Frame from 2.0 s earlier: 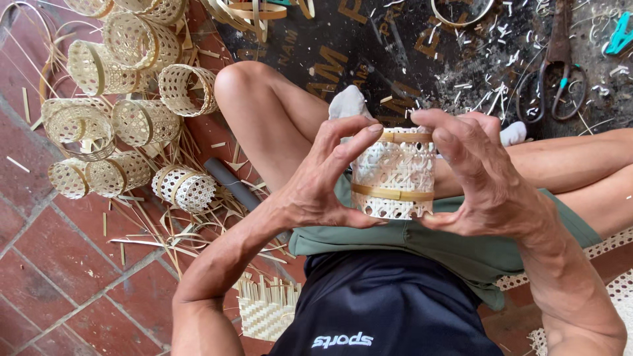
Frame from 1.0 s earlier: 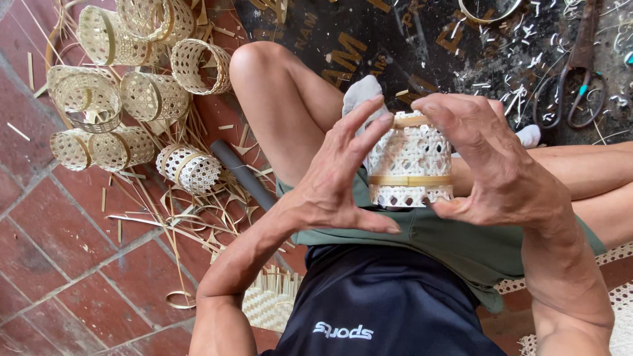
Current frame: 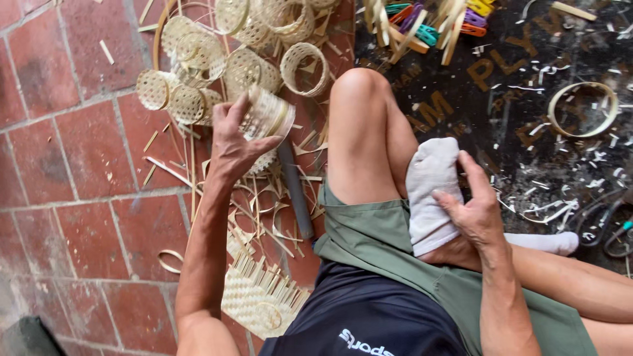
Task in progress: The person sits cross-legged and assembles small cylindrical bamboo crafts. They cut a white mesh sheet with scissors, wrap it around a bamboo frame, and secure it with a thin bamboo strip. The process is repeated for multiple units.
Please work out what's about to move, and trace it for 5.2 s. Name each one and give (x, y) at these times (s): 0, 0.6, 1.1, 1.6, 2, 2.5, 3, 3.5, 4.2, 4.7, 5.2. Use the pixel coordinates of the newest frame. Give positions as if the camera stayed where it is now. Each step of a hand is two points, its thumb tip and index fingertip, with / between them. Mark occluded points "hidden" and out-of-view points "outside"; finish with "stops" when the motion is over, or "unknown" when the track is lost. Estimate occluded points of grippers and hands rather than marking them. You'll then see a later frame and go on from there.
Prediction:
white mesh cylinder with bamboo bands: (266, 115) hidden hidden hidden (307, 136) stops
white woven mesh strip: hidden hidden outside outside (586, 203) (421, 163) (411, 213) (405, 210) (404, 199) stops
large dark metal scissors: (615, 216) (615, 216) (615, 216) (615, 216) (615, 216) (601, 195) (560, 213) (543, 183) (493, 236) (487, 238) (506, 228)
left hand: (274, 141)/(243, 93) (308, 118)/(311, 104) (390, 113)/(394, 102) (416, 127)/(424, 114) (549, 187)/(573, 163) (452, 151)/(484, 106) (464, 201)/(495, 181) (459, 203)/(476, 196) (461, 166)/(467, 159) (460, 178)/(459, 174) (459, 177)/(461, 173)
right hand: (436, 193)/(465, 152) outside outside outside (568, 263)/(568, 259) (569, 221)/(621, 205) (509, 225)/(534, 210) (487, 194)/(509, 181) (469, 265)/(505, 225) (464, 257)/(492, 230) (494, 245)/(509, 222)

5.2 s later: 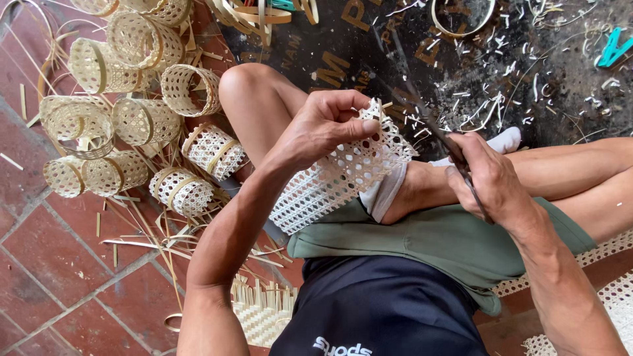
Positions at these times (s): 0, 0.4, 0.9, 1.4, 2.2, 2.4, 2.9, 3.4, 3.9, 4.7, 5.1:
white woven mesh strip: (339, 173) (338, 175) (338, 173) (337, 176) (339, 173) (335, 165) (330, 169) (326, 175) (334, 173) (338, 174) (317, 119)
large dark metal scissors: (450, 148) (434, 157) (435, 168) (443, 169) (470, 140) (480, 130) (437, 136) (431, 145) (478, 108) (455, 113) (540, 64)
left hand: (375, 124)/(379, 118) (375, 119)/(379, 116) (376, 121)/(376, 118) (377, 127)/(377, 126) (374, 117)/(376, 114) (361, 103)/(362, 95) (353, 101)/(357, 98) (355, 110)/(366, 96) (368, 105)/(378, 96) (375, 109)/(389, 90) (301, 25)/(313, 6)
right hand: (449, 168)/(450, 141) (435, 177)/(442, 135) (431, 185)/(436, 140) (436, 189)/(443, 144) (450, 162)/(445, 145) (478, 137)/(483, 111) (455, 141)/(456, 106) (450, 151)/(453, 142) (483, 124)/(494, 84) (459, 129)/(463, 111) (518, 96)/(550, 67)

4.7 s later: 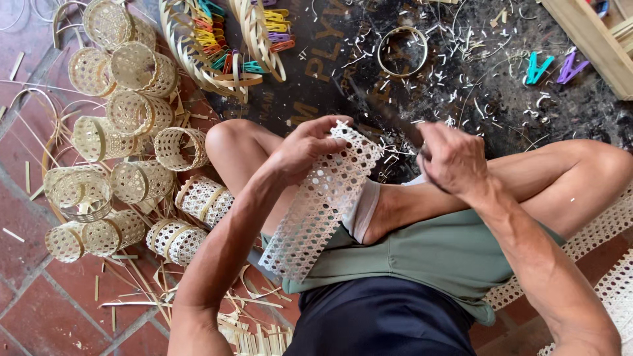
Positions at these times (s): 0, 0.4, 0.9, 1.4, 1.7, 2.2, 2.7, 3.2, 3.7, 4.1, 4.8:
white woven mesh strip: (321, 201) (293, 154) (328, 163) (334, 167) (355, 145) (356, 151) (371, 185) (364, 200) (365, 203) (362, 201) (366, 207)
large dark metal scissors: (412, 133) (479, 84) (490, 90) (489, 85) stops
bamboo ring: (403, 51) (403, 51) (403, 51) (479, 10) (417, 56) (410, 65) stops
left hand: (345, 139)/(355, 122) (269, 79)/(277, 64) (289, 87)/(295, 75) (295, 95)/(300, 85) (301, 81)/(306, 72) (299, 81)/(302, 71) (346, 188)/(355, 176) (341, 211)/(353, 199) (335, 216)/(353, 188) (345, 206)/(348, 177) (361, 252)/(355, 169)
right hand: (424, 147)/(424, 131) (473, 113)/(493, 85) (489, 108)/(501, 90) (461, 39)/(467, 46) (411, 75)/(414, 78) (416, 211)/(410, 207) (384, 175)/(387, 143) (380, 216)/(370, 204) (376, 213)/(370, 204) (379, 215)/(370, 198) (361, 224)/(370, 221)

